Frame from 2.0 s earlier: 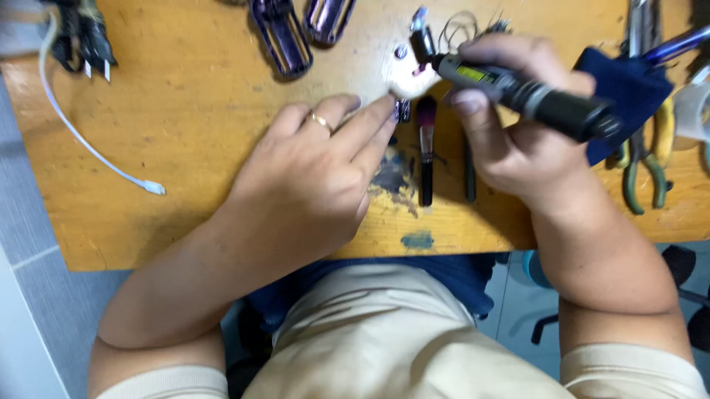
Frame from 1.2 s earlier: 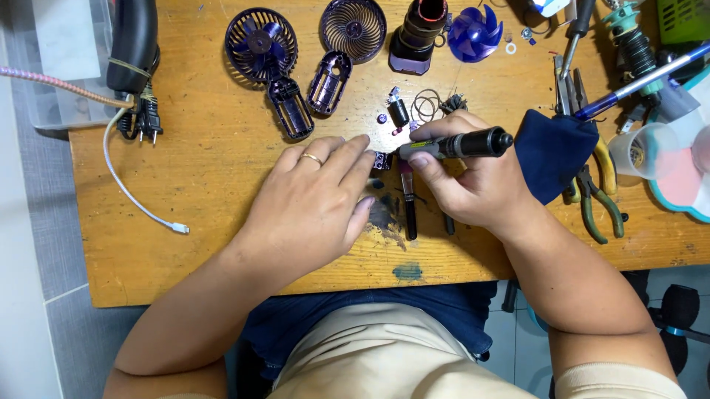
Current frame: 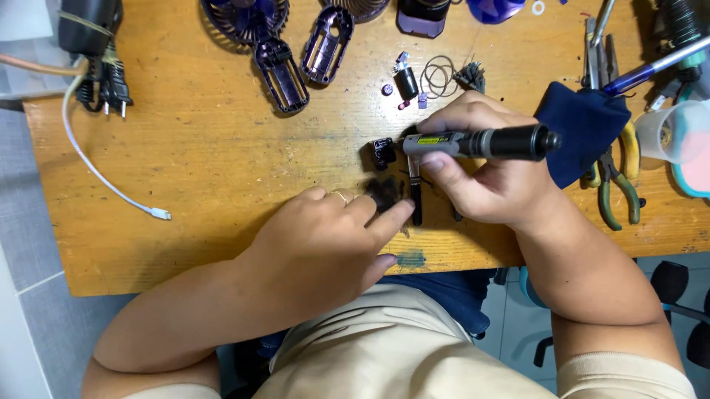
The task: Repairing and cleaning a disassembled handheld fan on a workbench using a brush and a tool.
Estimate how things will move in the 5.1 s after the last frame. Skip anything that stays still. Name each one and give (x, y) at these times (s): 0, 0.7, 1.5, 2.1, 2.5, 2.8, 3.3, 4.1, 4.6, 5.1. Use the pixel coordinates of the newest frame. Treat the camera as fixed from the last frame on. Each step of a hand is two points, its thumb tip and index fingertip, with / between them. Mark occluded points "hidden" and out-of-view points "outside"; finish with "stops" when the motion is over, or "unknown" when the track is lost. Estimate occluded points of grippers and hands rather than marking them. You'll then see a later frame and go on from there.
black and grey marker pen: (475, 143) (462, 149) (467, 147) (453, 154) (453, 155) (488, 139) (462, 162) (450, 191) (449, 194) (448, 199)
left hand: (383, 268)/(403, 204) (386, 238)/(375, 207) (360, 195)/(323, 164) (358, 191)/(326, 159) (366, 187)/(341, 140) (371, 193)/(370, 134) (376, 195)/(375, 136) (345, 164)/(375, 138) stops
right hand: (426, 155)/(425, 130) (412, 158)/(416, 133) (416, 156)/(421, 130) (406, 163)/(407, 136) (405, 164)/(404, 139) (432, 145)/(436, 115) (415, 169)/(412, 143) (403, 181)/(395, 155) (402, 176)/(396, 155) (402, 175)/(398, 157)

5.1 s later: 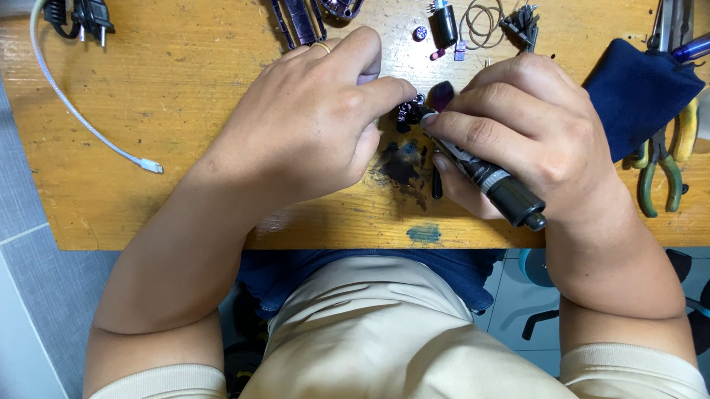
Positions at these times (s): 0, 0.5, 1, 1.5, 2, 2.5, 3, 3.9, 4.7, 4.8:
black and grey marker pen: (484, 174) (468, 178) (479, 176) (491, 169) (483, 168) (491, 169) (472, 172) (489, 156) (502, 114) (498, 116)
left hand: (365, 120)/(400, 96) (367, 115)/(399, 94) (368, 116)/(400, 91) (368, 119)/(395, 95) (367, 119)/(393, 96) (373, 121)/(397, 96) (372, 119)/(397, 98) (373, 114)/(408, 82) (395, 156)/(357, 130) (396, 151)/(363, 126)
right hand: (432, 142)/(429, 120) (429, 144)/(420, 123) (438, 143)/(432, 120) (446, 143)/(440, 111) (439, 137)/(434, 110) (444, 142)/(438, 112) (430, 141)/(426, 116) (447, 139)/(444, 110) (444, 120)/(446, 86) (440, 124)/(442, 89)

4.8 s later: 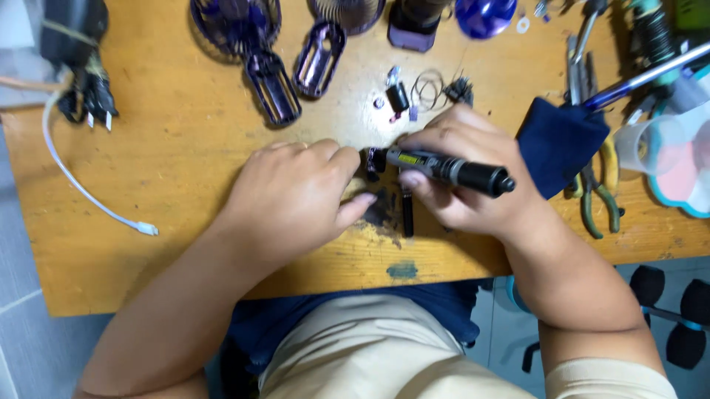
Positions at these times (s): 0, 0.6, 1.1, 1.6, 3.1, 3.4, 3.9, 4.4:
black and grey marker pen: (446, 168) (444, 167) (458, 165) (467, 171) (460, 168) stops
small purple circuit board: (374, 160) (374, 160) (374, 160) (374, 160) (382, 169) stops
left hand: (370, 198)/(340, 179) (380, 200)/(347, 158) (376, 197)/(358, 151) (373, 206)/(366, 150) (374, 191)/(354, 168) (372, 185)/(352, 169) (375, 184)/(355, 168) (380, 188)/(352, 170)
right hand: (400, 178)/(400, 148) (404, 175)/(409, 158) (415, 176)/(417, 156) (418, 179)/(417, 158) (411, 174)/(413, 154) stops

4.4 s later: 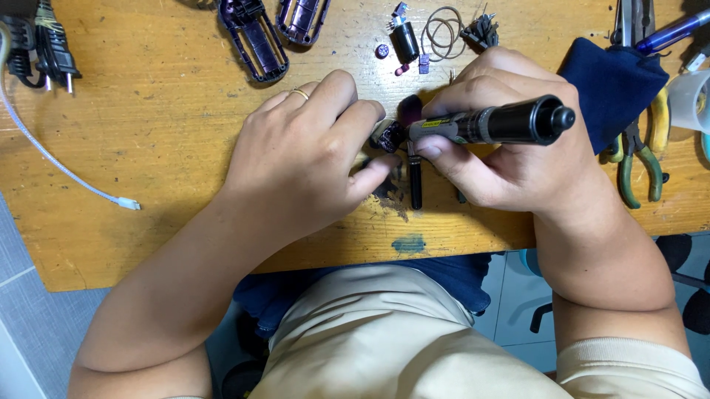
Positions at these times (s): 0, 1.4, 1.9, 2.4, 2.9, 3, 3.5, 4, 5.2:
black and grey marker pen: (483, 125) (465, 112) (481, 113) (466, 115) (467, 116) (471, 114) (479, 112) (480, 112) (486, 106)
left hand: (384, 153)/(351, 133) (380, 165)/(384, 109) (377, 164)/(384, 109) (388, 168)/(387, 124) (392, 167)/(384, 120) (393, 164)/(385, 113) (386, 164)/(377, 121) stops
right hand: (418, 140)/(423, 113) (419, 132)/(423, 108) (425, 131)/(431, 110) (417, 137)/(425, 110) (418, 138)/(426, 113) (419, 134)/(428, 106) (423, 128)/(430, 103) (422, 132)/(433, 111) (423, 123)/(434, 103)

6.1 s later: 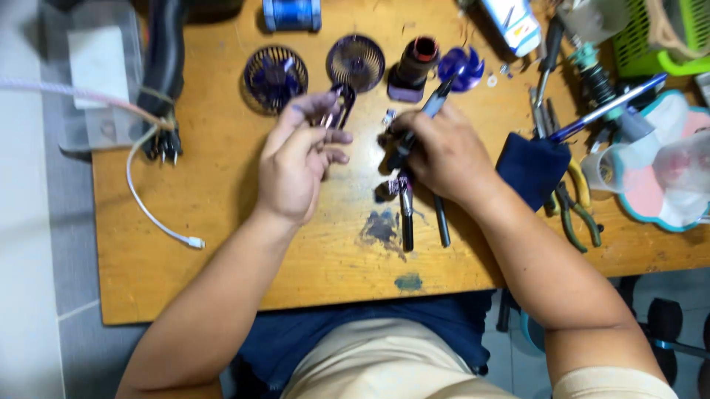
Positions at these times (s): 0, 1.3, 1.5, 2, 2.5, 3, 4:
black and grey marker pen: (422, 120) (483, 162) (470, 162) (483, 145) (498, 142) (506, 126) (484, 140)
black marker cap: hidden (381, 144) (383, 157) (406, 154) (412, 146) (422, 126) (405, 144)
left hand: (321, 132)/(330, 98) (378, 152)/(385, 133) (387, 163)/(398, 141) (401, 163)/(427, 127) (414, 156)/(432, 110) outside outside
right hand: (420, 152)/(402, 124) (483, 163)/(439, 131) (460, 157)/(428, 133) (468, 138)/(433, 129) (482, 137)/(442, 126) (491, 124)/(461, 111) (466, 139)/(436, 125)

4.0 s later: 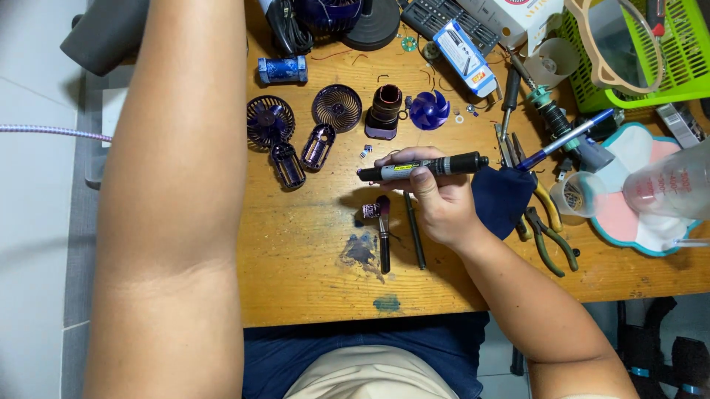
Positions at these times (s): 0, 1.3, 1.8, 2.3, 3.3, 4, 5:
black and grey marker pen: (424, 168) (435, 162) (453, 155) (419, 157) stops
black marker cap: (369, 175) (412, 184) (451, 138) (424, 147) stops
purple fan housing half with spiral grille: (330, 124) (330, 124) (330, 124) (323, 118) (333, 187) (326, 172) (316, 169)
makeup brush with purple bristles: (384, 234) (384, 234) (384, 234) (384, 234) (384, 234) (384, 234) (397, 171)
slim dark precision screwdriver: (414, 227) (414, 227) (414, 227) (414, 227) (414, 227) (408, 209) (412, 226)
left hand: (364, 58)/(368, 27) (339, 160)/(325, 135) (339, 168)/(322, 139) (323, 155)/(308, 151) (335, 181)/(343, 174) (324, 164)/(329, 160) (280, 146)/(328, 157)
right hand: (418, 169)/(397, 158) (430, 163)/(419, 151) (450, 164)/(471, 164) (418, 156)/(421, 135) (412, 206)/(439, 211) (405, 215)/(423, 211) (402, 189)/(403, 171)

